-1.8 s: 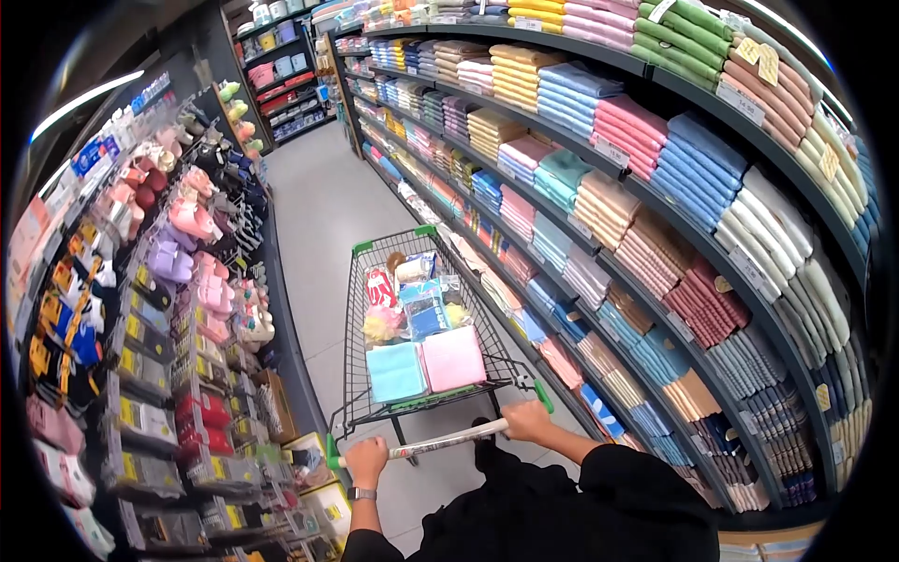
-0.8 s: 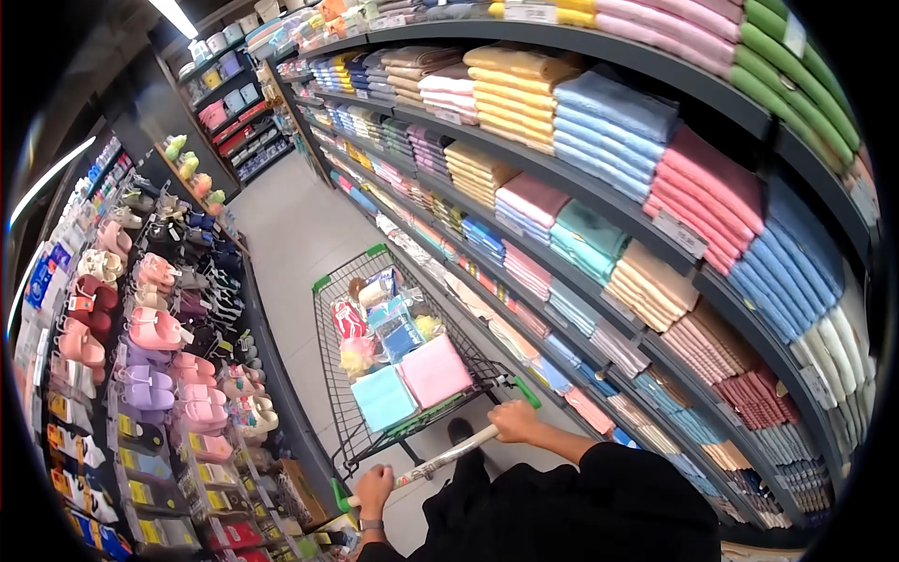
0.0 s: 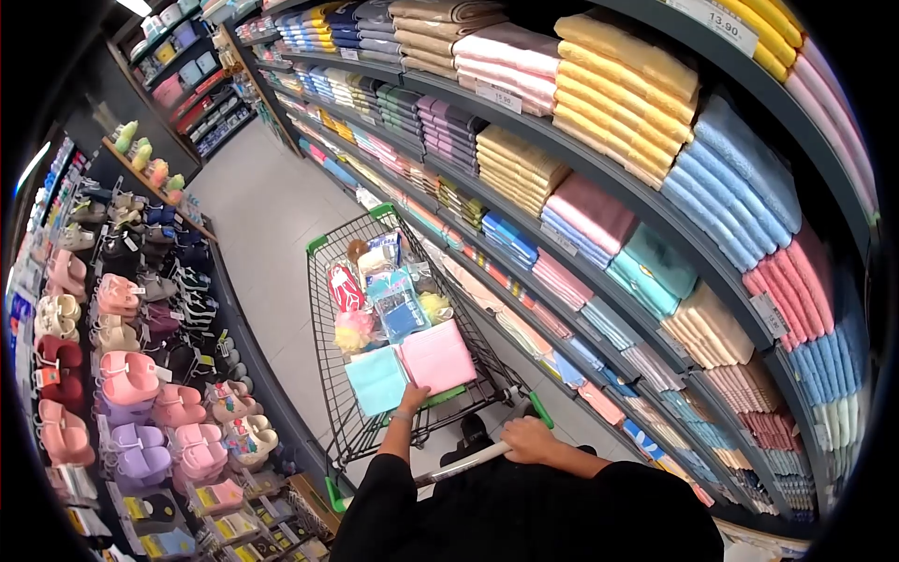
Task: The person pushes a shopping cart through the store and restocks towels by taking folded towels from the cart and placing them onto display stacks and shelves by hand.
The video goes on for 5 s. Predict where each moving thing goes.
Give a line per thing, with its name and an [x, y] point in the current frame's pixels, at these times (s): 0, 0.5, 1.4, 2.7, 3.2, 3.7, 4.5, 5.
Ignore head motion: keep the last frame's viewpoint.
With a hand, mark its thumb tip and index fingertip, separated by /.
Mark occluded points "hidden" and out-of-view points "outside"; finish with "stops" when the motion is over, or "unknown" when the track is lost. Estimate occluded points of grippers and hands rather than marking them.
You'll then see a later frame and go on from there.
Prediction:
shopping cart with green trim: [399, 330] [419, 305] [436, 300] [419, 311] stops
pale pink towel: [437, 357] [438, 353] [450, 352] [454, 348] [464, 336] [517, 326] [569, 219] [574, 215]
left hand: [429, 387]/[424, 388] [436, 383]/[437, 377] [451, 359]/[446, 361] [437, 355]/[443, 354] [422, 356]/[448, 355] [512, 292]/[512, 275] [486, 325]/[497, 323] [464, 344]/[475, 341]
right hand: [508, 451]/[509, 441] [521, 436]/[522, 422] [533, 430]/[532, 417] [477, 339]/[475, 343] [476, 352]/[477, 335] [581, 312]/[565, 303] [629, 213]/[619, 210] [620, 214]/[618, 212]

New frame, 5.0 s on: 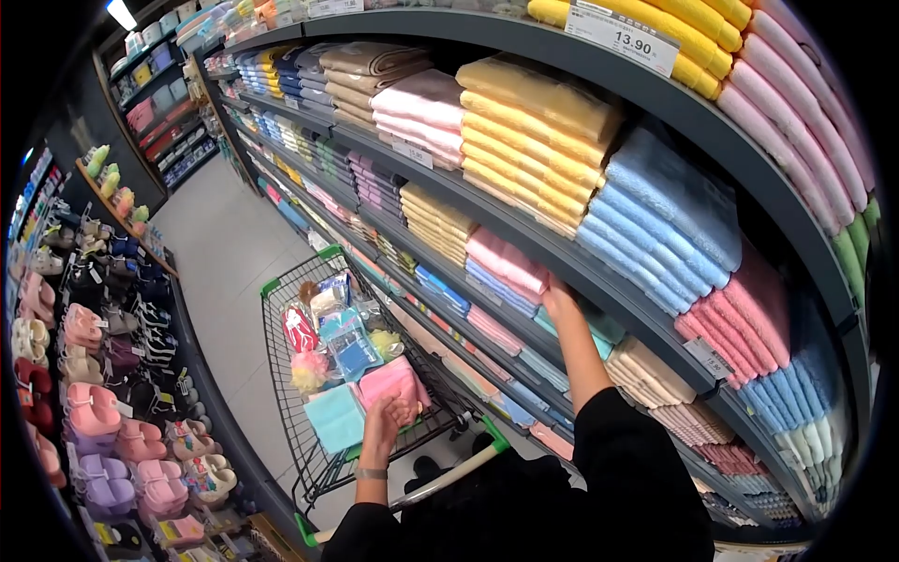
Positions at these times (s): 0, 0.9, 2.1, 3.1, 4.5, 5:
bright pink towel with logo: [393, 386] [391, 375] [387, 406] [582, 429] [471, 494] [459, 522]
left hand: [387, 397]/[398, 394] [382, 412]/[383, 410] [387, 377]/[382, 372] [437, 361]/[443, 342] [446, 402]/[444, 401] [485, 438]/[478, 429]
right hand: [548, 260]/[547, 258] [491, 285]/[485, 266] [422, 394]/[413, 386] [523, 404]/[514, 374] [562, 458]/[512, 429] [490, 454]/[474, 438]

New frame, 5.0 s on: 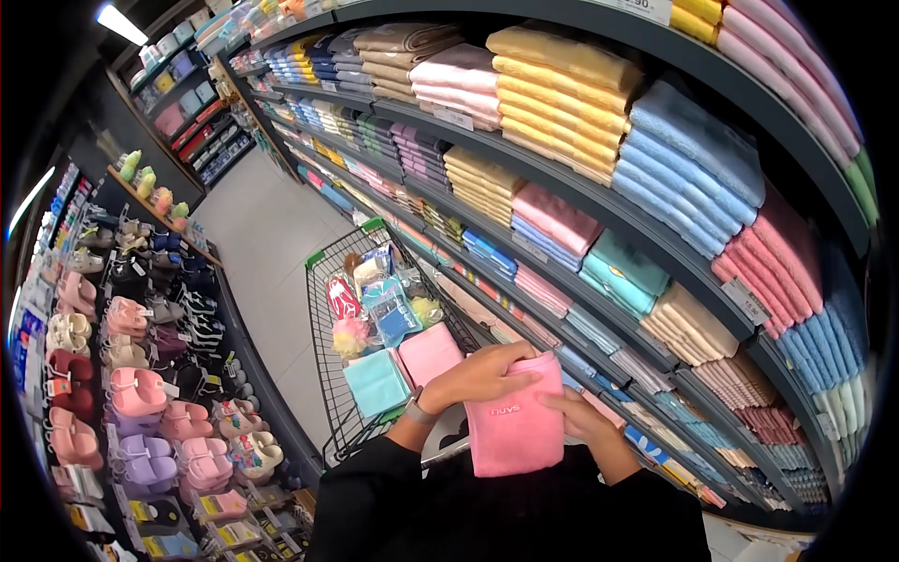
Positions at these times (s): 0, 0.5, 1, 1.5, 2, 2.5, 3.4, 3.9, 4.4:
bright pink towel with logo: [515, 416] [547, 384] [543, 383] [519, 371] [517, 375] [506, 371] [670, 416] [686, 418] [703, 430]
left hand: [535, 376]/[528, 369] [515, 375]/[515, 364] [519, 378]/[513, 358] [486, 346]/[485, 344] [478, 365]/[496, 364] [465, 356]/[483, 348] [647, 390]/[645, 372] [668, 391]/[666, 373] [705, 379]/[703, 371]
right hand: [539, 398]/[524, 386] [583, 368]/[565, 357] [578, 373]/[553, 363] [559, 358]/[530, 348] [555, 359]/[531, 349] [537, 368]/[518, 357] [717, 425]/[692, 393] [721, 429]/[698, 395] unknown

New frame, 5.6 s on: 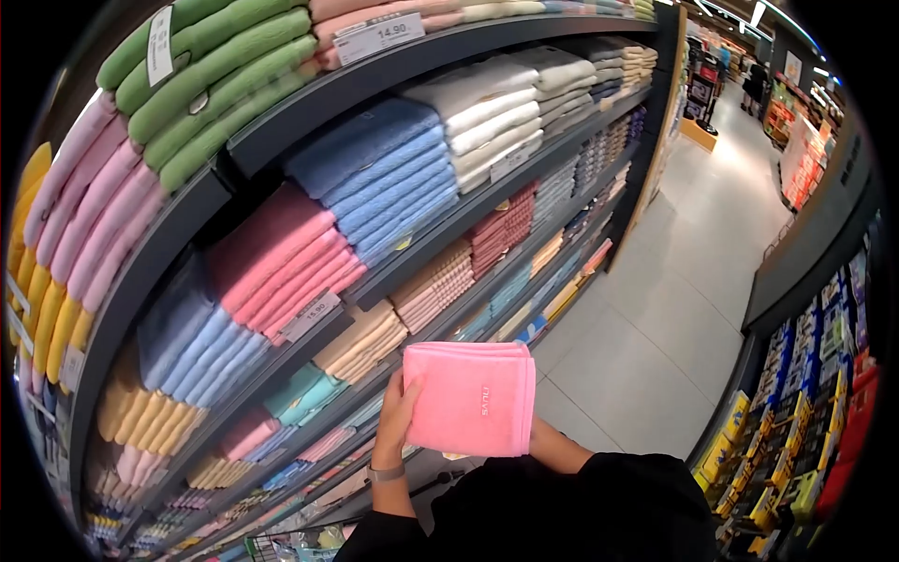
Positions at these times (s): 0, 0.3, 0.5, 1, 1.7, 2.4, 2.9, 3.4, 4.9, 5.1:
bright pink towel with logo: [468, 399] [455, 397] [451, 400] [432, 411] [404, 403] [259, 254] [267, 230] [257, 227] [249, 242] [249, 242]
left hand: [419, 377]/[420, 367] [406, 396]/[409, 389] [401, 403]/[402, 397] [371, 412]/[389, 411] [353, 458]/[370, 424] [198, 276]/[204, 261] [208, 240]/[200, 231] [266, 254]/[244, 221] [251, 432]/[259, 404] [335, 560]/[337, 554]

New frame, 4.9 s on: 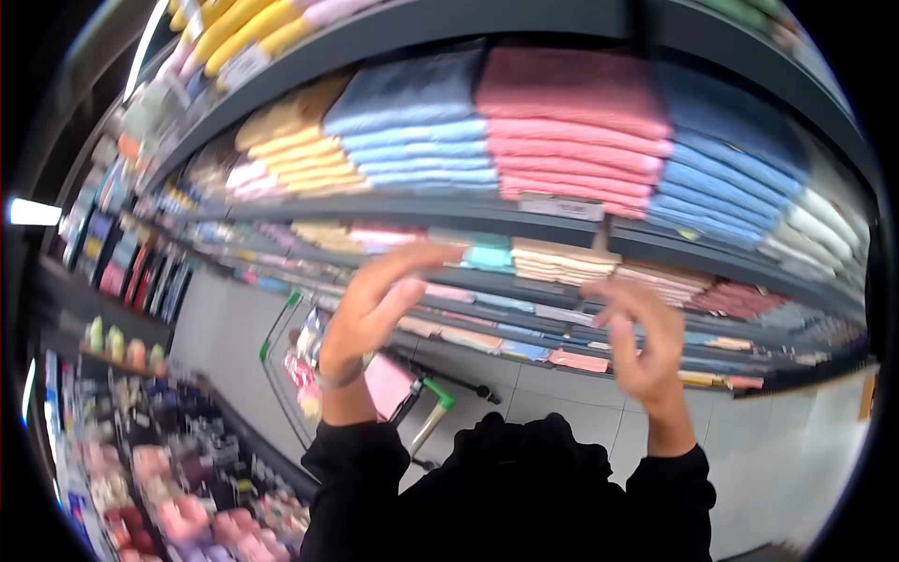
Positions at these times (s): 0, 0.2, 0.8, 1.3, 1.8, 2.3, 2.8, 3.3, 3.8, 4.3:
shopping cart with green trim: [343, 377] [343, 377] [320, 391] [329, 386] [331, 385] [338, 377] stops
mint green towel: [341, 421] [341, 421] [341, 421] [360, 425] [340, 427] [364, 434] [443, 348] [472, 357] [515, 354] [510, 334]
left hand: [420, 280]/[450, 251] [350, 395]/[358, 390] [385, 471]/[391, 473] [359, 442]/[355, 434] [327, 437]/[330, 430] [320, 439]/[331, 414] [388, 353]/[400, 337] [435, 327]/[443, 314] [487, 260]/[494, 233] [434, 261]/[450, 251]
right hand: [613, 315]/[598, 291] [484, 376]/[474, 369] [405, 432]/[418, 431] [408, 432]/[421, 435] [398, 426]/[402, 431] [343, 396]/[356, 380] [458, 330]/[459, 324] [492, 345]/[490, 338] [527, 353]/[528, 351] [522, 332]/[523, 325]

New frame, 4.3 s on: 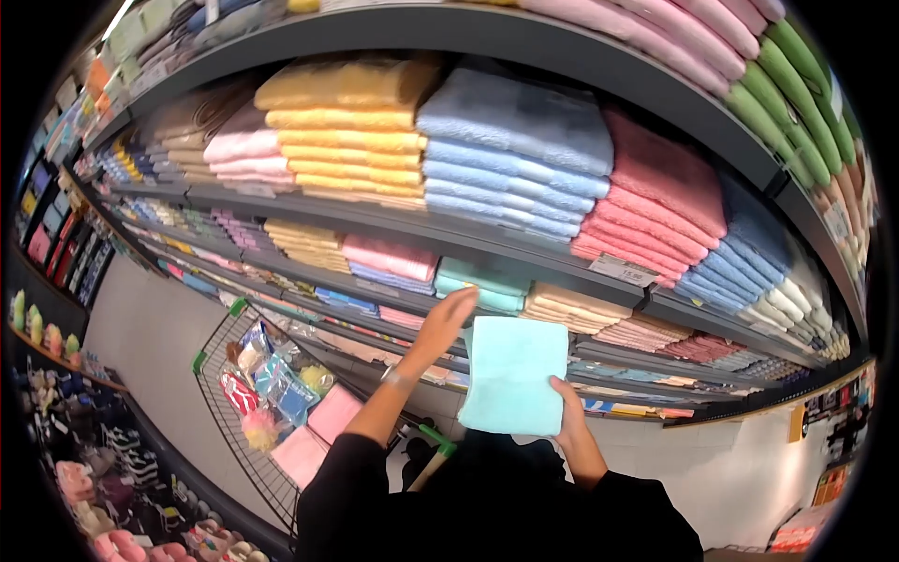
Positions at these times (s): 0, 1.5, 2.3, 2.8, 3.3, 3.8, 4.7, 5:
mint green towel: [515, 375] [485, 356] [475, 383] [474, 351] [482, 296] [472, 299] [477, 312] [473, 292]
left hand: [467, 300]/[477, 290] [435, 365]/[431, 343] [453, 373]/[457, 352] [432, 300]/[444, 300] [455, 262]/[451, 258] [470, 330]/[454, 290] [425, 305]/[428, 291] [439, 260]/[438, 253]
right hand: [551, 378]/[537, 369] [531, 349]/[507, 346] [540, 347]/[496, 362] [510, 350]/[493, 347] [519, 282]/[506, 279] [491, 325]/[478, 291] [511, 316]/[516, 294] [517, 275]/[515, 266]

